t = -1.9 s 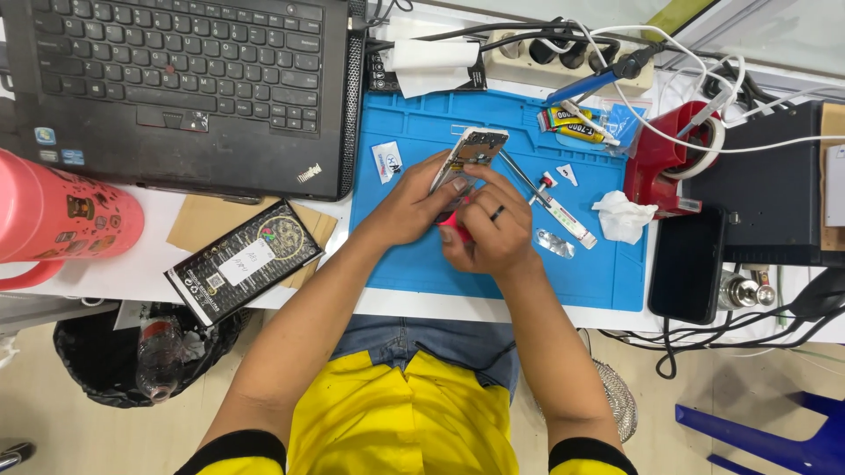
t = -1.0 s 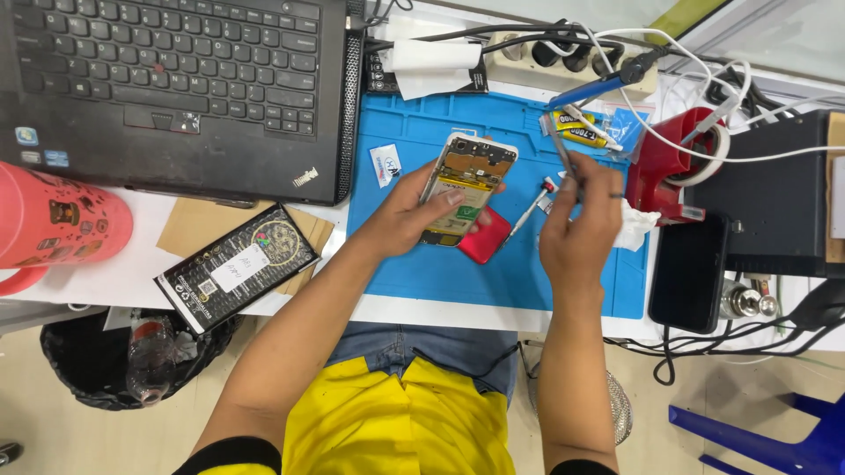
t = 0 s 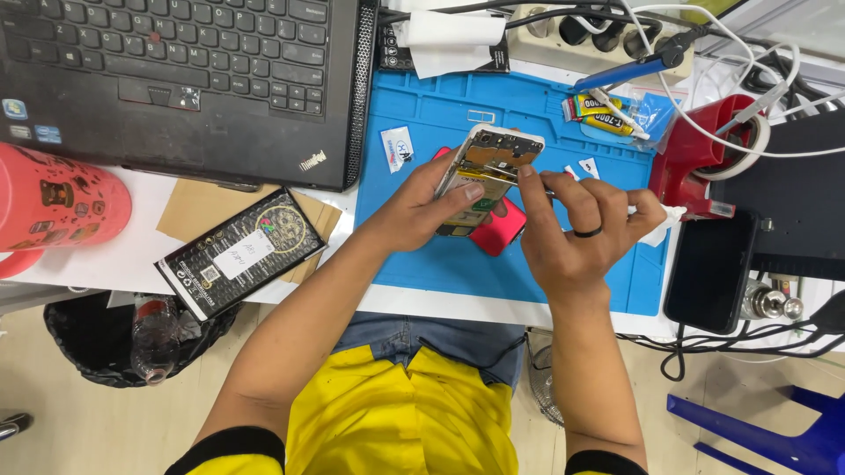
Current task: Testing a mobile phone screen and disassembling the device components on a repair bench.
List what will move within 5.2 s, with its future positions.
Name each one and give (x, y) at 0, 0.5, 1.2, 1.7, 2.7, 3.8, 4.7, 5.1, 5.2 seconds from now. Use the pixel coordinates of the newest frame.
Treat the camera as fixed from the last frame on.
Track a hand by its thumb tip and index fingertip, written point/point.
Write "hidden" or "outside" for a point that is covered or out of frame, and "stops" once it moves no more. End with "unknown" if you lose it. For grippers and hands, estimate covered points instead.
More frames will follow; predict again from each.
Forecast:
white smartphone with back cover removed: (485, 181) (484, 185) (483, 187) (483, 186) (487, 184) (488, 185) (494, 189) stops
metal tweezers: (516, 182) (522, 178) (524, 182) (521, 184) (513, 186) (498, 253) (549, 217) stops
left hand: (475, 190)/(501, 157) (478, 193)/(506, 165) (479, 196)/(508, 167) (480, 196)/(509, 165) (481, 194)/(508, 157) (481, 200)/(512, 166) (482, 211)/(514, 188) stops
right hand: (564, 175)/(518, 169) (569, 161)/(516, 165) (570, 167)/(522, 168) (560, 168)/(511, 167) (551, 168)/(508, 174) (500, 205)/(486, 186) (493, 193)/(510, 173) (483, 195)/(497, 180) (484, 196)/(498, 181)

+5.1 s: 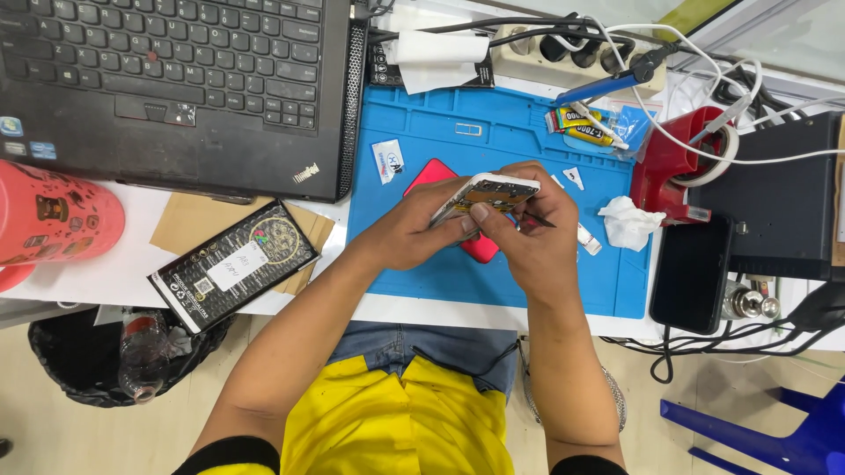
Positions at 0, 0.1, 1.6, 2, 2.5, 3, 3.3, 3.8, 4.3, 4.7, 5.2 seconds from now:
white smartphone with back cover removed: (483, 202) (484, 203) (486, 194) (485, 194) (485, 198) (499, 187) (503, 191) (504, 192) (505, 196) stops
metal tweezers: (536, 219) (537, 221) hidden hidden hidden hidden hidden hidden (481, 175) stops
left hand: (475, 221)/(502, 201) (474, 221)/(502, 199) (474, 212)/(480, 200) (473, 210)/(483, 197) (468, 210)/(480, 198) (469, 199)/(499, 189) (470, 204)/(499, 200) (472, 204)/(504, 195) stops
right hand: (471, 204)/(484, 189) (472, 204)/(485, 190) (476, 196)/(495, 172) (475, 195)/(495, 178) (480, 192)/(495, 172) (487, 191)/(503, 168) (489, 192)/(504, 175) (489, 197)/(504, 182) (488, 200)/(508, 190) stops

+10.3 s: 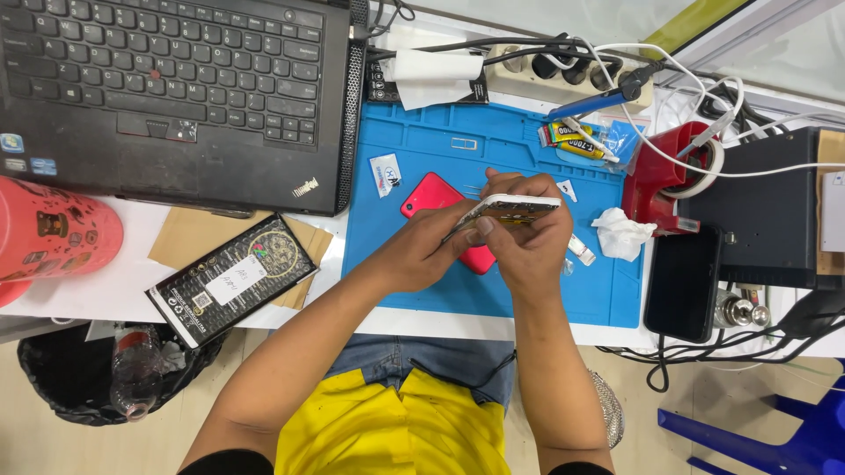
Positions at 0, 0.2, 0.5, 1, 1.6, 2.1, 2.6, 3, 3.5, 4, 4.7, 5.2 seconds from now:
white smartphone with back cover removed: (503, 212) (504, 213) (499, 211) (502, 212) (500, 211) (500, 212) (500, 211) (498, 208) (463, 183) (419, 152) (418, 154) (424, 176)
metal tweezers: (478, 191) (479, 191) (478, 191) (476, 190) (476, 188) (477, 187) (476, 187) (492, 192) (513, 197) stops
black charging cable: (463, 383) (463, 383) (463, 383) (463, 383) (463, 383) (463, 383) (463, 383) (463, 383) (463, 383) (426, 370) (479, 377) (490, 288)
left hand: (476, 226)/(504, 215) (475, 226)/(502, 213) (476, 224)/(503, 210) (476, 229)/(504, 213) (474, 225)/(502, 204) (473, 228)/(500, 210) (473, 228)/(501, 210) (476, 222)/(505, 205) (451, 189)/(479, 169) (423, 165)/(425, 124) (417, 167)/(422, 125) (421, 184)/(416, 141)
right hand: (480, 218)/(509, 208) (478, 215)/(509, 210) (484, 215)/(503, 204) (479, 215)/(506, 209) (488, 217)/(503, 205) (490, 220)/(506, 209) (483, 218)/(505, 207) (477, 220)/(501, 203) (528, 214)/(555, 181) (424, 374)/(425, 360) (460, 367)/(451, 355) (484, 291)/(497, 283)

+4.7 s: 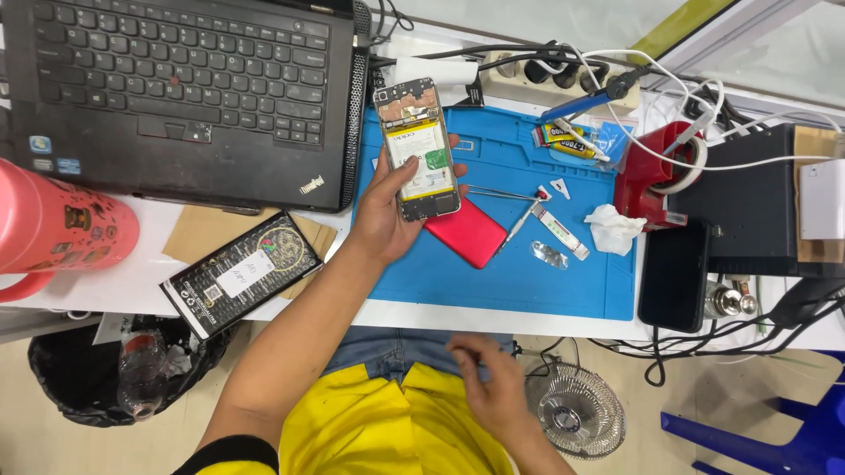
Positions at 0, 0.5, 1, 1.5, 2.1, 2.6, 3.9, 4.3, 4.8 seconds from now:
white smartphone with back cover removed: (417, 149) (423, 168) (450, 182) (431, 170) (423, 163) (463, 139) (460, 147) (444, 157) (439, 161)
black charging cable: (478, 362) (486, 267) (499, 272) (488, 275) (485, 276) (507, 284) (474, 279) (475, 283) (479, 286)
left hand: (417, 160)/(421, 123) (420, 174)/(416, 137) (442, 182)/(453, 147) (427, 181)/(423, 132) (428, 182)/(417, 130) (465, 151)/(456, 109) (466, 150)/(474, 121) (443, 127)/(451, 125) (435, 125)/(445, 127)
right hand: (460, 354)/(452, 343) (481, 274)/(492, 266) (488, 280)/(503, 262) (475, 274)/(489, 264) (461, 265)/(475, 256) (484, 193)/(485, 175) (463, 171)/(465, 169) (451, 186)/(457, 182) (450, 189)/(451, 184)

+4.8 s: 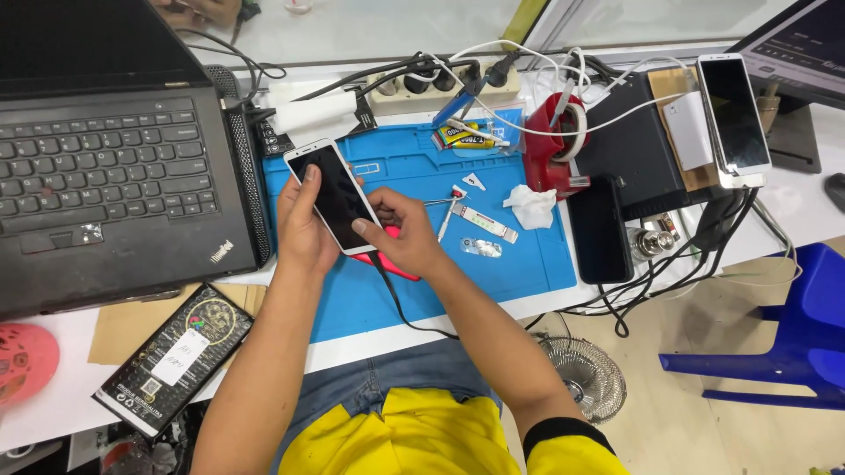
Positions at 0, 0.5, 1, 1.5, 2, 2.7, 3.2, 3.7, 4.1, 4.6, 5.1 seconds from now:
white smartphone with back cover removed: (334, 197) (337, 195) (339, 193) (335, 198) (333, 200) (347, 189) (348, 192) (350, 192) (348, 192) (362, 186) (358, 188)
left hand: (316, 165)/(329, 163) (319, 166)/(329, 159) (304, 165)/(322, 154) (318, 168)/(326, 158) (316, 165)/(323, 160) (316, 166)/(332, 154) (316, 166)/(335, 153) (322, 164)/(334, 153) (320, 164)/(341, 151) (346, 174)/(359, 167) (343, 172)/(357, 175)
right hand: (354, 220)/(355, 214) (354, 221)/(354, 214) (359, 213)/(360, 210) (369, 208)/(358, 215) (369, 211)/(355, 216) (365, 210)/(363, 211) (365, 214)/(364, 214) (360, 211)/(366, 214) (357, 210)/(361, 213) (368, 200)/(371, 199) (366, 205)/(367, 202)

